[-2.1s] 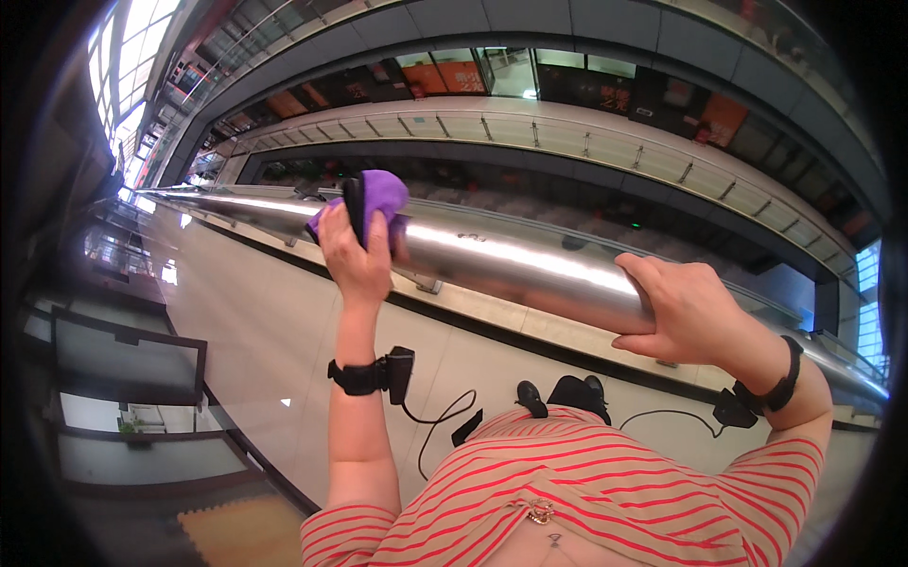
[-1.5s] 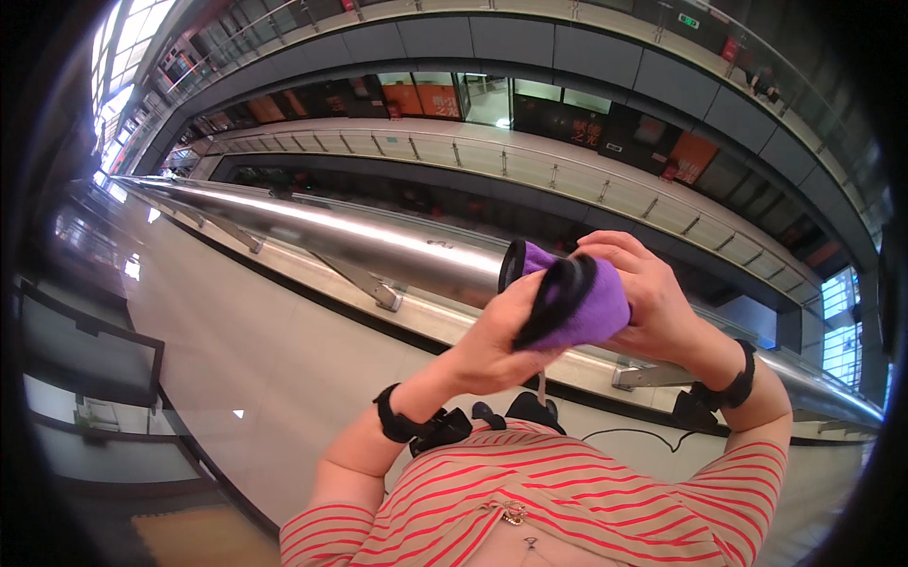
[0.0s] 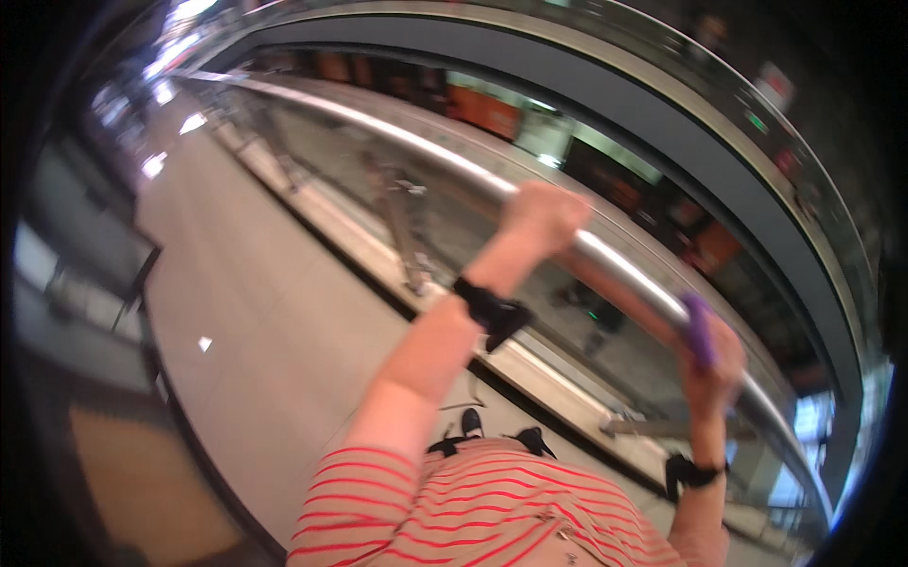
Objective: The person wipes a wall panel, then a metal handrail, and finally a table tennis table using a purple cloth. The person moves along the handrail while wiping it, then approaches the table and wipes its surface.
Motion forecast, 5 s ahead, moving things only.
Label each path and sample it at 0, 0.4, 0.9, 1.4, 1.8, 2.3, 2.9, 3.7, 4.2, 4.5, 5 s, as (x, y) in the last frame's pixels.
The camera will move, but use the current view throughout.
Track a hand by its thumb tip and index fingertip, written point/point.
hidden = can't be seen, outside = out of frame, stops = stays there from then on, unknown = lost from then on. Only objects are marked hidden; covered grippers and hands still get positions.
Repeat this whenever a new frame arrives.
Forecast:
purple cloth: (698, 329) (779, 385) (731, 353) (798, 420) (773, 404) (803, 460) (782, 463) (788, 466) (817, 476) (818, 477) (813, 465)
left hand: (580, 205)/(564, 216) (588, 199)/(567, 217) (573, 190)/(555, 206) (609, 227)/(585, 234) (751, 378)/(732, 365) (749, 381)/(727, 368) (746, 359)/(723, 348) (759, 436)/(783, 409) (779, 462)/(804, 453) (778, 462)/(804, 454) (787, 471)/(808, 458)
right hand: (687, 340)/(704, 317) (775, 391)/(785, 389) (724, 367)/(742, 344) (797, 419)/(798, 418) (752, 411)/(773, 396) (797, 449)/(803, 455) (784, 454)/(790, 454) (791, 458)/(795, 460) (807, 469)/(813, 468) (818, 464)/(813, 468) (808, 465)/(807, 462)

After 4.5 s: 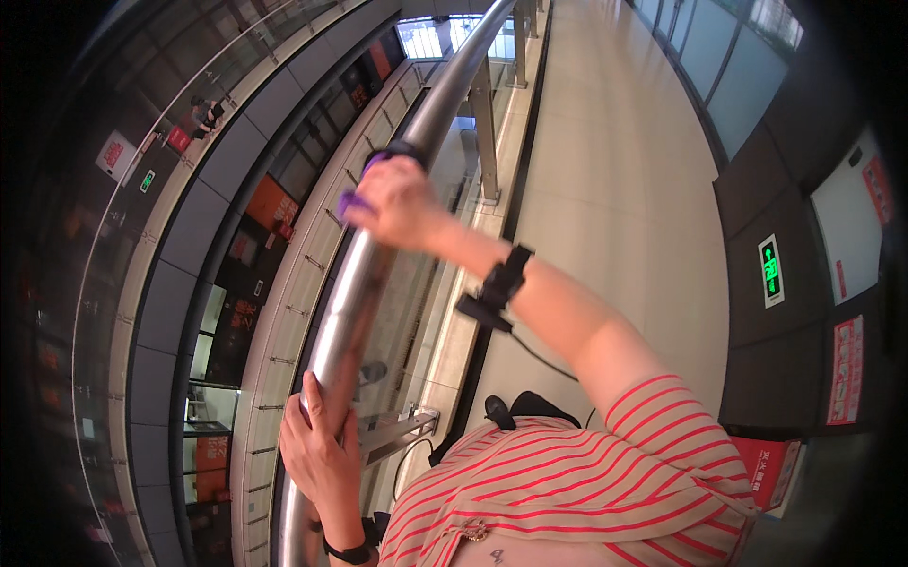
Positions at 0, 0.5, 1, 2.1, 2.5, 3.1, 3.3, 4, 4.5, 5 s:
purple cloth: (379, 173) (341, 252) (437, 79) (460, 92) (457, 101) (483, 48) (448, 65) (437, 80) (431, 97) (451, 59)
left hand: (343, 418)/(306, 372) (356, 369)/(318, 322) (397, 204)/(364, 182) (426, 100)/(417, 114) (424, 100)/(418, 114) (423, 99)/(415, 114) (424, 100)/(418, 115) (423, 78)/(413, 62) (439, 125)/(403, 86) (457, 79)/(428, 59)
right hand: (345, 216)/(365, 202) (330, 310)/(335, 289) (408, 103)/(413, 96) (472, 73)/(442, 80) (463, 80)/(441, 92) (462, 51)/(468, 45) (436, 94)/(437, 79) (428, 119)/(425, 86) (476, 150)/(464, 129) (554, 195)/(549, 194)

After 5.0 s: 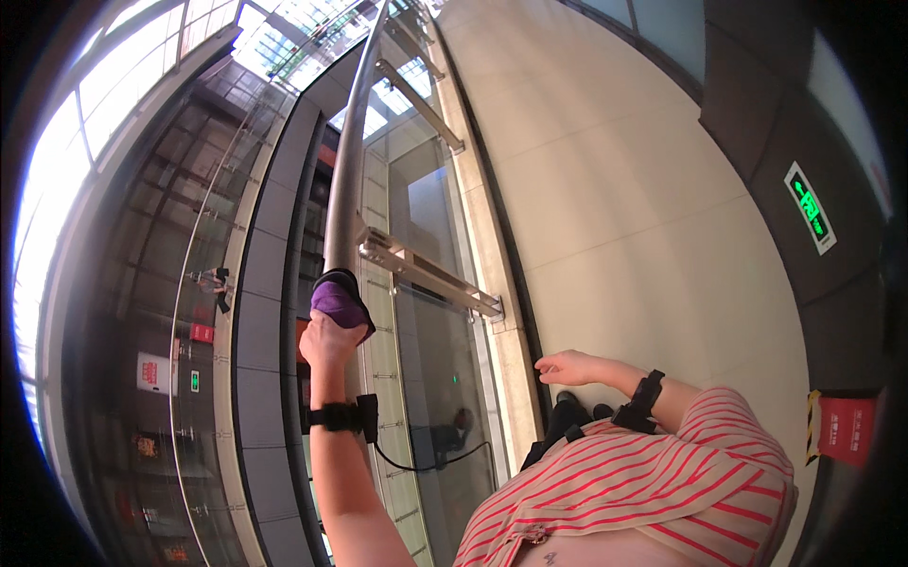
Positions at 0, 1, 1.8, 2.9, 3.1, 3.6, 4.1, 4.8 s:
purple cloth: (340, 302) (356, 133) (363, 83) (377, 41) (376, 39) (376, 33) (381, 20) (385, 11)
left hand: (361, 329)/(320, 320) (365, 148)/(342, 144) (373, 90)/(352, 95) (382, 46)/(369, 48) (382, 43)/(368, 47) (382, 36)/(369, 38) (386, 23)/(375, 26) (390, 14)/(380, 16)
right hand: (539, 381)/(535, 368) (559, 243)/(560, 243) (517, 134)/(518, 138) (485, 85)/(489, 89) (476, 78)/(479, 84) (479, 58)/(481, 62) (476, 45)/(479, 49) (452, 39)/(455, 43)

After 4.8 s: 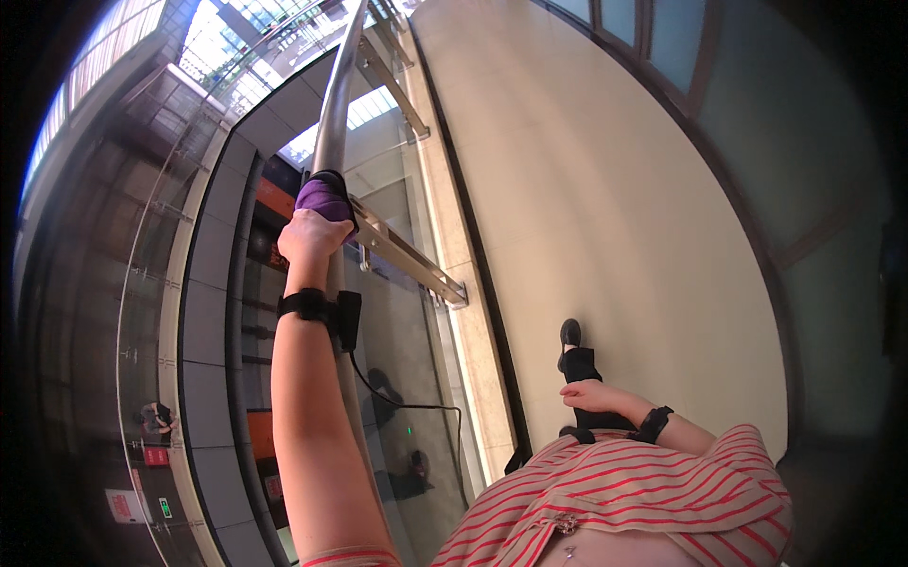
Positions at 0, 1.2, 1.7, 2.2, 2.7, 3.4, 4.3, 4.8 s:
purple cloth: (325, 200) (343, 68) (351, 47) (352, 33) (353, 22) (362, 5) outside outside
left hand: (347, 229)/(308, 224) (355, 78)/(331, 81) (360, 56)/(340, 57) (361, 40)/(341, 41) (361, 28)/(344, 28) (367, 9)/(354, 9) (368, 1)/(357, 2) outside
right hand: (563, 402)/(560, 394) (523, 190)/(524, 194) (493, 149)/(494, 154) (467, 103)/(468, 110) (472, 82)/(473, 88) (451, 54)/(452, 59) (459, 43)/(463, 46) (476, 42)/(479, 44)

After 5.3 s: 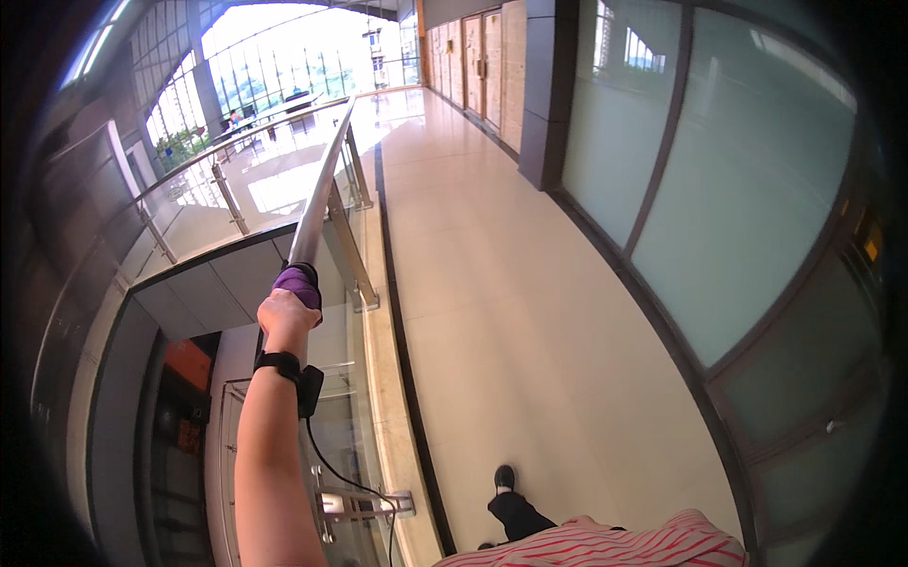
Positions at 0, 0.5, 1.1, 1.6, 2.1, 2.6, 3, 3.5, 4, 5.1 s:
purple cloth: (298, 286) (303, 239) (321, 176) (331, 151) (334, 139) (340, 125) (345, 117) (347, 113) (346, 111) (389, 109)
left hand: (312, 317)/(284, 307) (316, 257)/(286, 254) (328, 188)/(310, 184) (336, 163)/(322, 159) (341, 147)/(324, 145) (345, 131)/(332, 131) (350, 123)/(339, 122) (351, 119)/(339, 116) (349, 117)/(339, 111) (381, 109)/(387, 111)
right hand: (561, 525)/(559, 527) (523, 430)/(522, 435) (536, 393)/(537, 397) (489, 318)/(487, 322) (475, 255)/(474, 260) (475, 238)/(475, 243) (458, 213)/(457, 218) (446, 198)/(446, 201) (436, 175)/(435, 179) (434, 160)/(434, 163)

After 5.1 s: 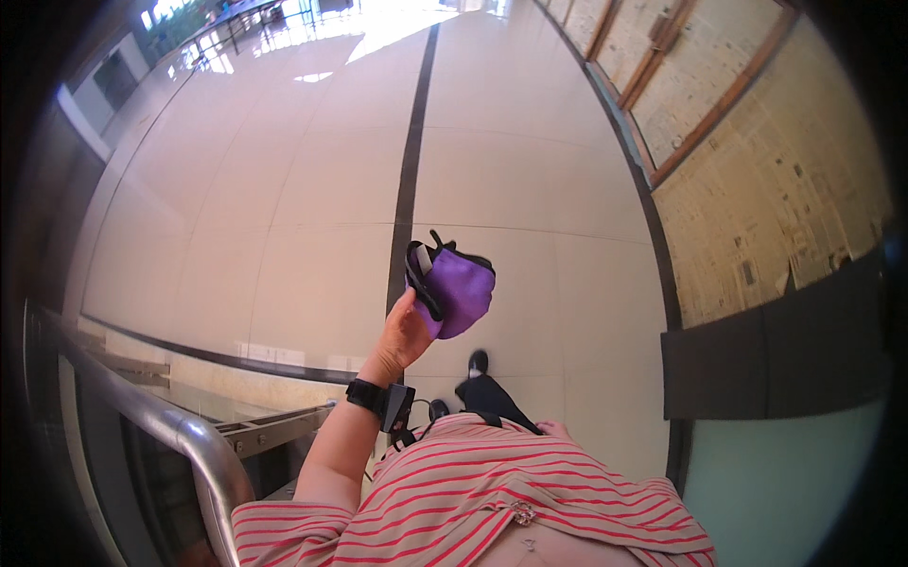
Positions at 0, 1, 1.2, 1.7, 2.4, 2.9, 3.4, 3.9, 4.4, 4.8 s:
purple cloth: (453, 288) (359, 293) (335, 315) (377, 117) (354, 76) (334, 65) (321, 63) (302, 40) (292, 41) (283, 42)
left hand: (408, 290)/(437, 284) (347, 281)/(353, 289) (328, 306)/(330, 316) (366, 119)/(371, 122) (354, 69)/(354, 77) (315, 59)/(317, 67) (296, 60)/(300, 66) (280, 46)/(282, 48) (276, 44)/(278, 48) (269, 44)/(270, 48)
right hand: (536, 424)/(531, 423) (518, 270)/(517, 275) (524, 277)/(525, 285) (423, 134)/(419, 142) (349, 74)/(348, 86) (357, 65)/(353, 65) (343, 59)/(342, 62) (318, 31)/(318, 34) (308, 31)/(308, 35) (299, 34)/(299, 37)

